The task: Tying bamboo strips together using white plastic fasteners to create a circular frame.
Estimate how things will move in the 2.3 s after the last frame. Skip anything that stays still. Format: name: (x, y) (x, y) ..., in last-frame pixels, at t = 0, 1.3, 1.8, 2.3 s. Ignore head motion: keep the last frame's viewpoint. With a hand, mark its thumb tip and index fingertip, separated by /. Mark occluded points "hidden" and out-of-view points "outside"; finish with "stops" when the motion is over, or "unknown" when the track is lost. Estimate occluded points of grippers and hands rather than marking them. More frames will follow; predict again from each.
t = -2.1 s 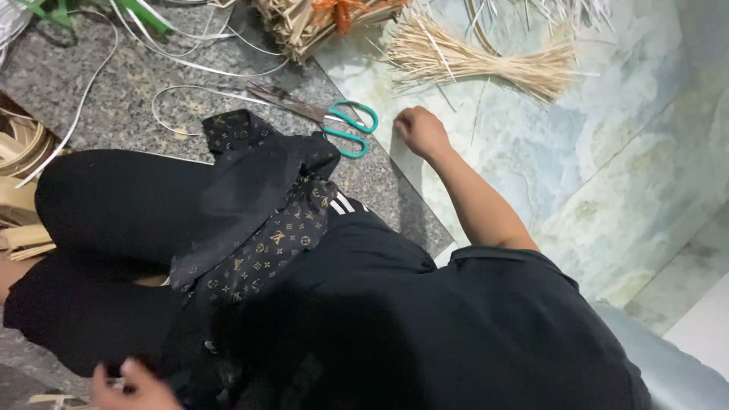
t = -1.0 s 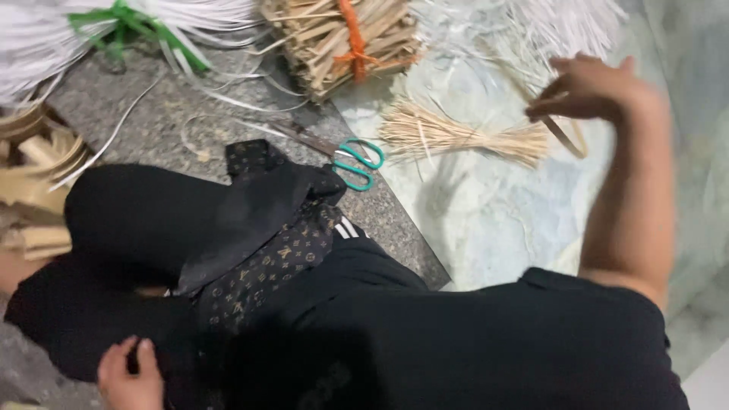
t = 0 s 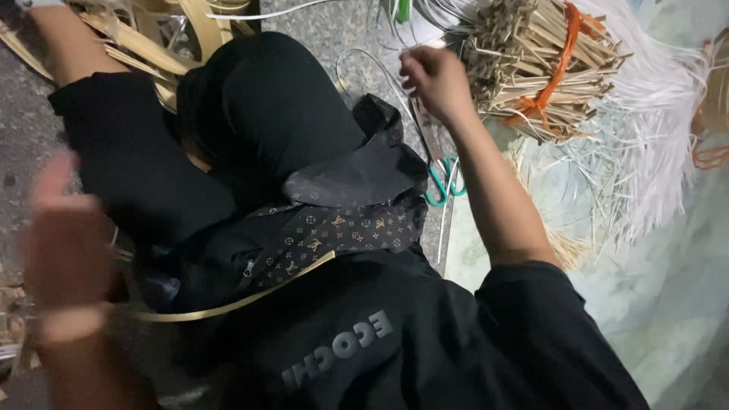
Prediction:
long curved bamboo strip: (160, 317) (191, 317) (178, 316) (136, 323)
white plastic tying strip: hidden (262, 130) (290, 159) (203, 161)
left hand: (57, 201)/(67, 205) (189, 201)/(171, 159) (119, 223)/(134, 244) (32, 224)/(55, 232)
right hand: (405, 58)/(401, 61) (287, 168)/(279, 159) (470, 117)/(474, 102) (650, 74)/(646, 87)

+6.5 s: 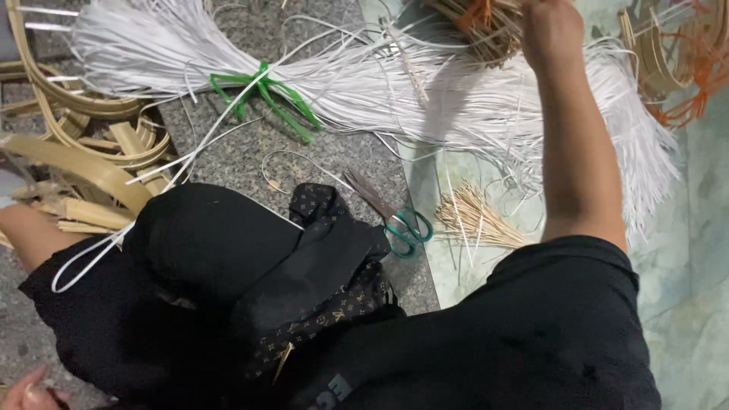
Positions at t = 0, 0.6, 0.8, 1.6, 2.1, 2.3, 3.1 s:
long curved bamboo strip: (282, 359) (298, 345) outside outside outside outside outside
white plastic tying strip: (171, 182) (171, 182) (171, 182) (242, 229) (251, 248) (248, 256) hidden
orange-tied bundle of short bamboo sticks: (478, 23) (451, 8) stops
short bamboo stick with bent ends: hidden hidden hidden (239, 308) (260, 301) (261, 304) hidden
left hand: (40, 377)/(40, 374) (60, 393)/(67, 382) (72, 392)/(77, 377) (131, 398)/(127, 383) (152, 382)/(149, 369) (149, 381)/(145, 368) (149, 383)/(133, 371)
right hand: (534, 7)/(535, 6) (560, 16)/(555, 24) (485, 70)/(479, 79) (258, 334)/(259, 333) (270, 328)/(271, 324) (274, 328)/(276, 327) outside/(425, 12)

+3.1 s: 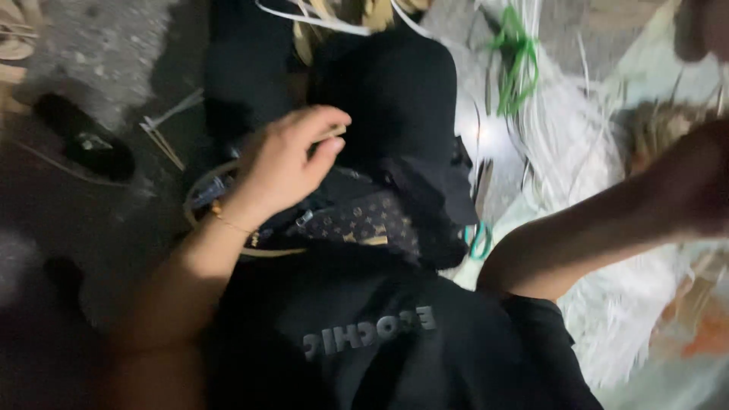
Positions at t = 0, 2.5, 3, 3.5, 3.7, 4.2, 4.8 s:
long curved bamboo strip: (191, 216) (297, 231) (340, 234) (271, 232) (269, 248) (201, 215) (213, 216)
short bamboo stick with bent ends: hidden hidden (671, 237) (618, 147) (468, 169) (404, 184) (380, 202)
left hand: (336, 136)/(341, 115) (220, 91)/(223, 72) (266, 98)/(267, 78) (306, 82)/(303, 71) (330, 116)/(333, 100) (327, 149)/(335, 137) (379, 163)/(384, 154)
right hand: outside (681, 224)/(693, 222) (659, 251)/(650, 248) (583, 169)/(580, 155) (464, 187)/(457, 181) (394, 198)/(390, 206) (375, 217)/(377, 227)

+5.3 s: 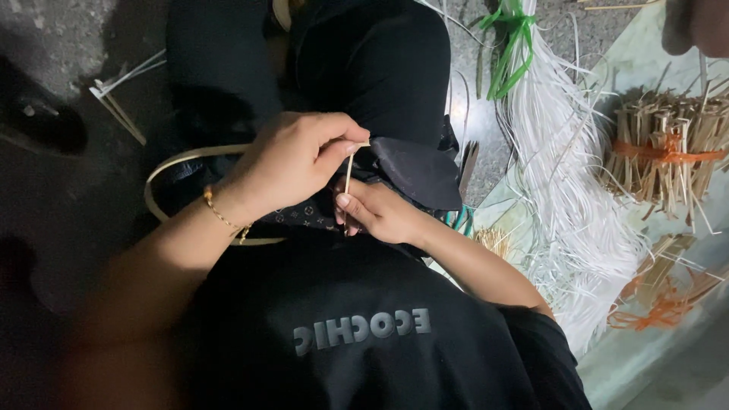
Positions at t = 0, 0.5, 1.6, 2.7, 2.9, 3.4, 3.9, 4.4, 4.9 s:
long curved bamboo strip: (150, 196) (147, 177) (141, 205) (141, 188) (141, 189) (143, 193) (143, 201) stops
white plastic tying strip: (588, 48) (588, 48) (397, 122) (363, 18) (364, 20) (356, 24) (362, 10) outside (287, 2)
short bamboo stick with bent ends: (347, 184) (342, 183) (333, 195) (342, 191) stops
left hand: (356, 143)/(363, 135) (342, 135)/(339, 127) (326, 139)/(320, 134) (349, 141)/(354, 128) (352, 143)/(357, 131) (355, 144)/(357, 134) (352, 149)/(358, 132) (351, 145)/(350, 139) (351, 145)/(344, 141)
right hand: (339, 197)/(341, 209) (456, 79)/(461, 84) outside (378, 162)/(382, 157) (376, 160)/(377, 155) (373, 162)/(370, 156) (370, 110)/(365, 107) (354, 150)/(342, 147) (353, 182)/(360, 176)

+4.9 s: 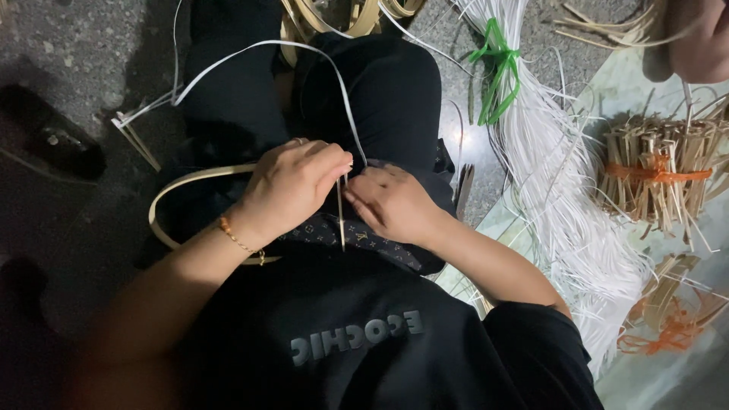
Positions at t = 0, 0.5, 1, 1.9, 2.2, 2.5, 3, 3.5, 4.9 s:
long curved bamboo strip: (153, 214) (158, 215) (161, 212) (154, 211) (165, 194) (157, 208) (158, 218) (200, 255) (190, 256)
white plastic tying strip: (290, 43) (294, 40) (288, 89) (269, 48) (197, 111) (214, 128) (216, 120) (186, 111) (395, 133)
short bamboo stick with bent ends: (341, 211) (344, 211) (347, 213) (347, 203) (343, 202) (343, 200) (347, 210) (339, 206) (335, 194)
left hand: (347, 165)/(341, 161) (351, 172)/(344, 167) (354, 177)/(344, 169) (343, 171)/(349, 159) (336, 160)/(343, 153) (339, 159)/(348, 154) (341, 181)/(349, 164) (326, 171)/(330, 168) (321, 137)/(322, 136)
right hand: (350, 199)/(357, 194) (374, 172)/(382, 160) (365, 174)/(358, 161) (343, 157)/(348, 154) (355, 176)/(341, 154) (347, 203)/(347, 197) (349, 163)/(354, 173) (313, 179)/(312, 179) (531, 225)/(529, 210)

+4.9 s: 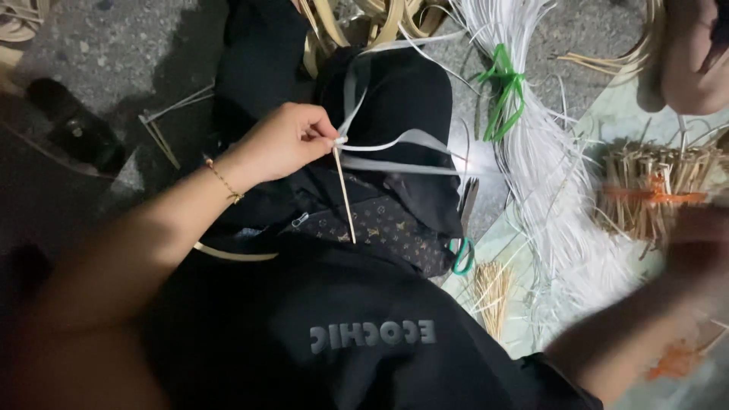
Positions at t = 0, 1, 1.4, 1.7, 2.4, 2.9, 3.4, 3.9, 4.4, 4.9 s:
long curved bamboo strip: (203, 247) (182, 193) (184, 188) (188, 188) (194, 184) (207, 181) (213, 186) (172, 211) (201, 253) (208, 255)
white plastic tying strip: (404, 139) (420, 176) (372, 161) (392, 67) (438, 176) (389, 202) (422, 118) (409, 152) (393, 115) (334, 186)
short bamboo stick with bent ends: (345, 194) (352, 200) (358, 201) (362, 194) (356, 188) (367, 190) (372, 196) (290, 97) (380, 135) (388, 149)
left hand: (335, 139)/(336, 138) (352, 151)/(347, 150) (356, 164)/(355, 159) (348, 161)/(356, 149) (344, 151)/(351, 147) (355, 150)/(349, 147) (368, 164)/(359, 147) (229, 22)/(227, 39) (309, 140)/(323, 134) (312, 131)/(325, 120)
right hand: (535, 235)/(533, 220) (591, 175)/(625, 148) (375, 161)/(373, 161) (361, 124)/(359, 112) (359, 213)/(351, 203) (374, 147)/(367, 162) (477, 92)/(454, 88) (621, 233)/(617, 221) (376, 155)/(365, 128) (348, 189)/(349, 191)

